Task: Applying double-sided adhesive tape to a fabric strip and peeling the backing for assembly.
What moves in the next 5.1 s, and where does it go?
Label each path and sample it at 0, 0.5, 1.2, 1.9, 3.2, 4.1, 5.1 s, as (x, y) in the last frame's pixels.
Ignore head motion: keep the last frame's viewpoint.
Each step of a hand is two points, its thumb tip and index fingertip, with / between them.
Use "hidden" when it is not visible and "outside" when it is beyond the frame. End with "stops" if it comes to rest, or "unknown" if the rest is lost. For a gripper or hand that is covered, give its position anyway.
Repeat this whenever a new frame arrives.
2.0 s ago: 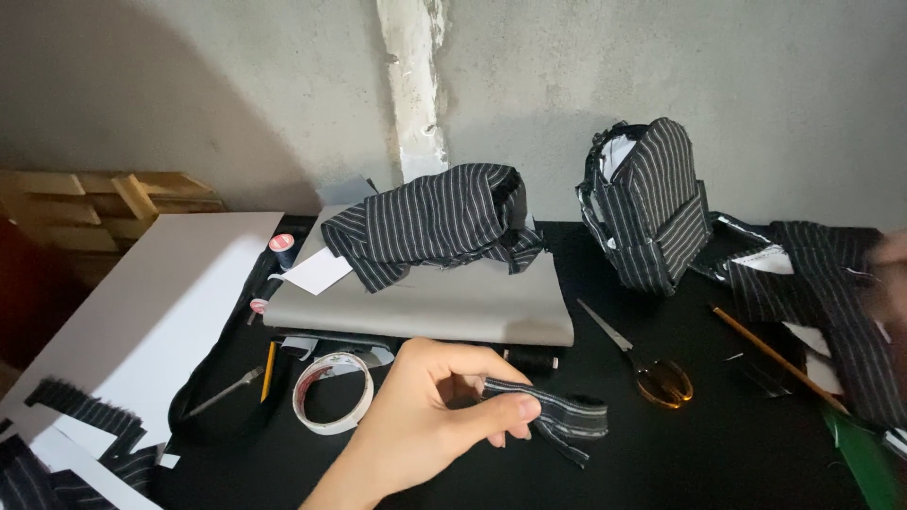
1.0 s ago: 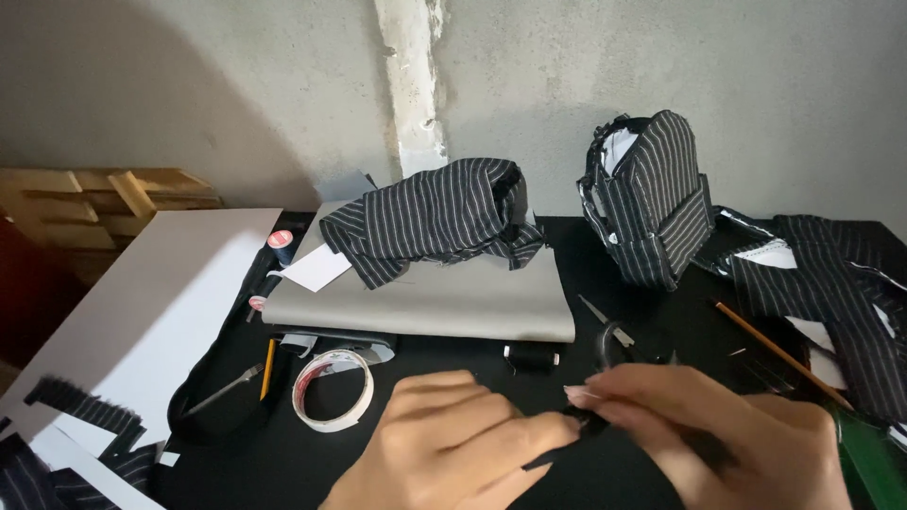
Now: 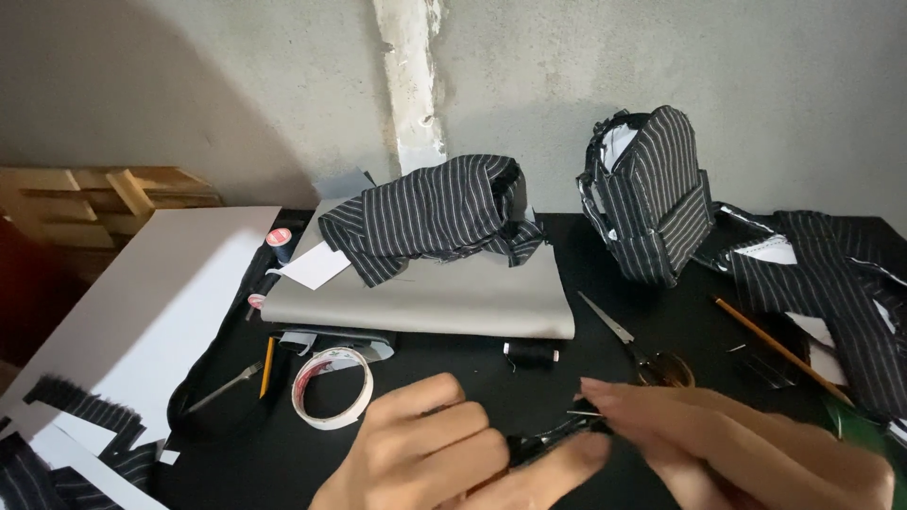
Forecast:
black pinstriped fabric strip: (556, 433) (565, 428) (573, 428) (537, 405) (530, 394) (554, 436) (547, 431)
sewing needle with thread: (582, 412) (576, 415) (579, 433) (574, 419) hidden hidden hidden
left hand: (559, 424)/(597, 422) (525, 415)/(543, 423) (522, 422)/(538, 433) (525, 378)/(526, 385) (518, 365)/(520, 370) (537, 415)/(549, 423) (539, 415)/(543, 416)
right hand: (641, 452)/(590, 373) (660, 467)/(576, 391) (622, 429)/(575, 408) (554, 385)/(540, 392) (547, 381)/(527, 368) (563, 419)/(550, 427) (558, 409)/(553, 416)

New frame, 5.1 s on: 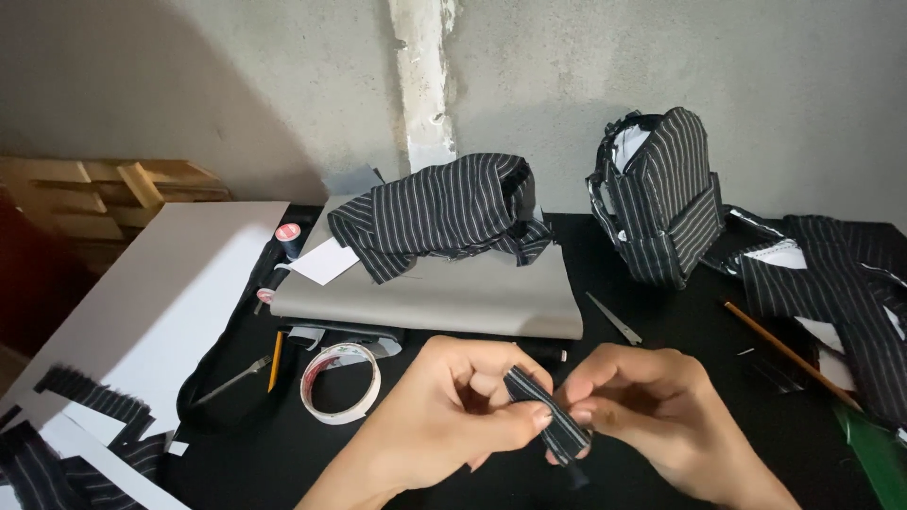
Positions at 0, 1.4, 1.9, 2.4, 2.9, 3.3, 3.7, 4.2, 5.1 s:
black pinstriped fabric strip: (561, 431) (512, 365) (536, 392) (539, 378) (553, 383) (560, 381) (559, 385) (562, 388) (584, 370)
sewing needle with thread: hidden hidden hidden hidden hidden hidden (552, 395) (560, 389) (568, 378)
left hand: (553, 415)/(557, 416) (463, 317)/(454, 332) (527, 364)/(522, 354) (529, 355)/(520, 307) (538, 368)/(545, 359) (539, 384)/(549, 328) (535, 372)/(537, 383) (540, 373)/(539, 392) (563, 375)/(561, 387)
right hand: (572, 409)/(567, 416) (877, 317)/(868, 317) (582, 356)/(594, 383) (550, 416)/(551, 434) (563, 402)/(594, 450) (573, 401)/(591, 439) (575, 394)/(614, 440) (570, 401)/(612, 440) (582, 374)/(593, 422)

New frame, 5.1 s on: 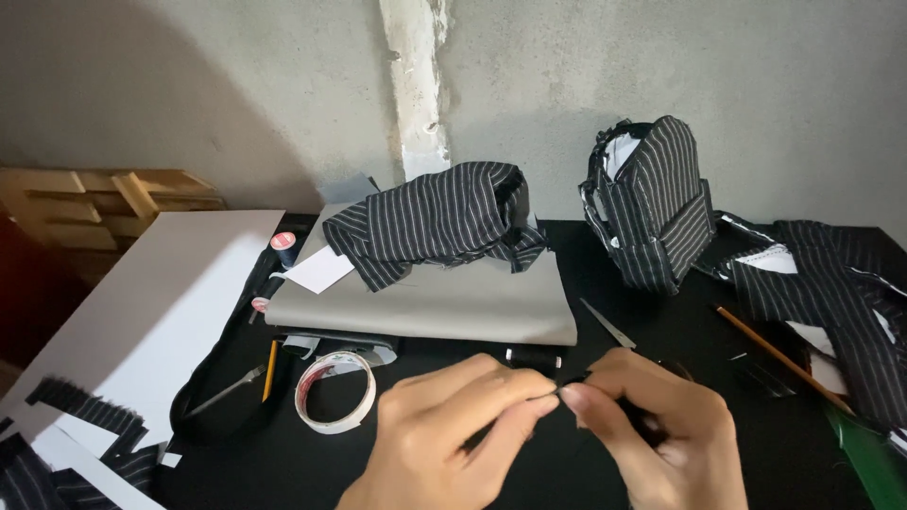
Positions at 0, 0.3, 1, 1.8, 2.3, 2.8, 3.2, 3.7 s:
sewing needle with thread: (558, 389) (560, 386) (558, 378) (551, 380) (552, 384) (545, 370) (541, 367) (554, 368)
left hand: (550, 387)/(548, 399) (546, 383)/(546, 397) (541, 384)/(539, 391) (538, 382)/(534, 392) (527, 380)/(529, 386) (526, 377)/(528, 384) (538, 374)/(527, 376) (530, 378)/(540, 385)
right hand: (571, 385)/(583, 433) (569, 389)/(577, 422) (567, 408)/(564, 415) (558, 420)/(548, 419) (573, 409)/(576, 396) (559, 406)/(557, 414) (555, 402)/(555, 417) (555, 405)/(564, 430)

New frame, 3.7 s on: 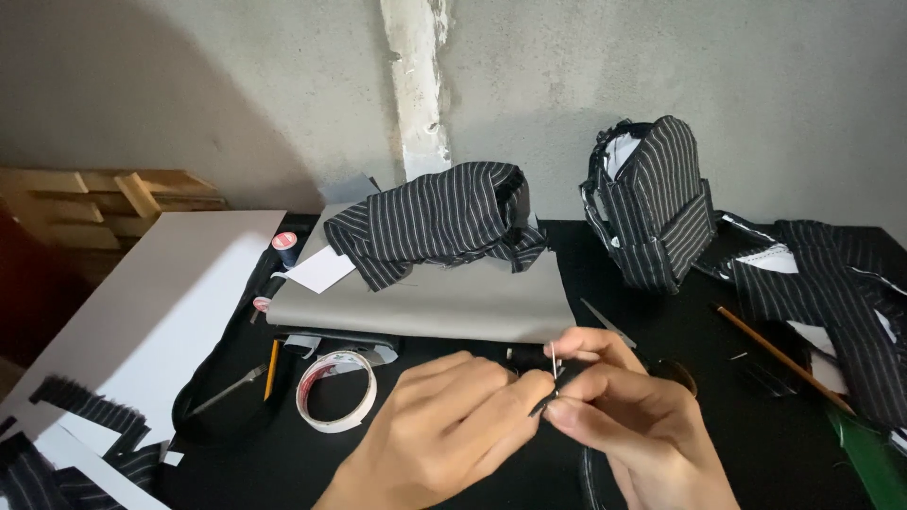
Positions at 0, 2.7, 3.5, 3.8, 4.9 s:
black pinstriped fabric strip: (567, 377) (516, 383) (510, 382) (502, 376) (438, 427)
left hand: (530, 378)/(540, 386) (493, 328)/(474, 312) (502, 355)/(466, 323) (487, 331)/(452, 303) (414, 363)/(416, 351)

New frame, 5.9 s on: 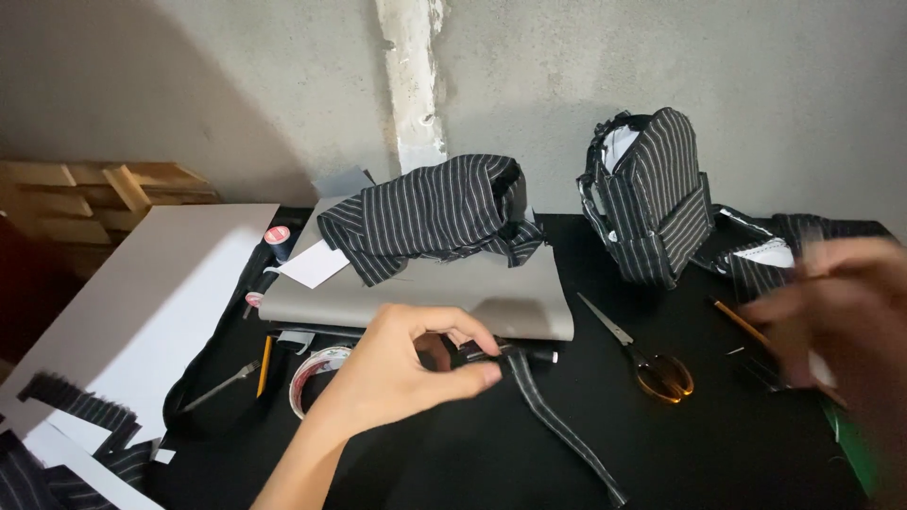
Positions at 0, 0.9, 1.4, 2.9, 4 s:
black pinstriped fabric strip: (539, 404) (534, 388) (532, 383) (546, 378) (555, 377)
sewing needle with thread: hidden (529, 414) (529, 402) (543, 382) (546, 391)
left hand: (496, 375)/(497, 361) (497, 371)/(498, 350) (505, 364)/(519, 356) (521, 373)/(528, 387) (525, 368)/(529, 382)
right hand: (810, 304)/(777, 268) (552, 422)/(565, 449) (551, 410)/(557, 431) (559, 394)/(583, 426) (562, 403)/(588, 436)

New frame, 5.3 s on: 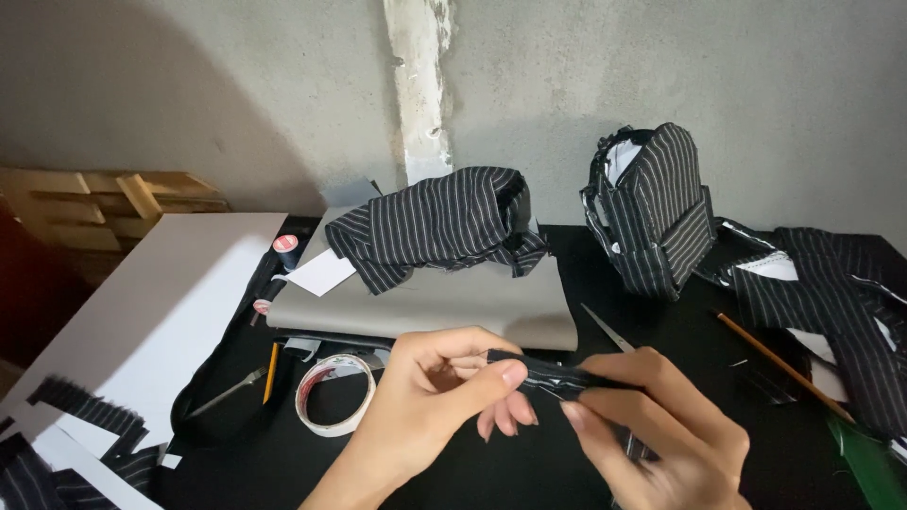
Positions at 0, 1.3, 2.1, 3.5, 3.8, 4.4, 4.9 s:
black pinstriped fabric strip: (558, 380) (556, 384) (559, 389) (553, 386) (559, 369) (553, 376) (553, 426)
left hand: (522, 367)/(531, 386) (533, 390)/(529, 420) (547, 405)/(543, 417) (555, 404)/(553, 424) (537, 381)/(532, 412) (545, 385)/(492, 420) (523, 405)/(495, 426)
right hand: (569, 393)/(574, 412) (566, 407)/(571, 427) (569, 407)/(577, 433) (565, 396)/(588, 434) (563, 403)/(556, 403) (559, 399)/(562, 398) (552, 408)/(543, 406)

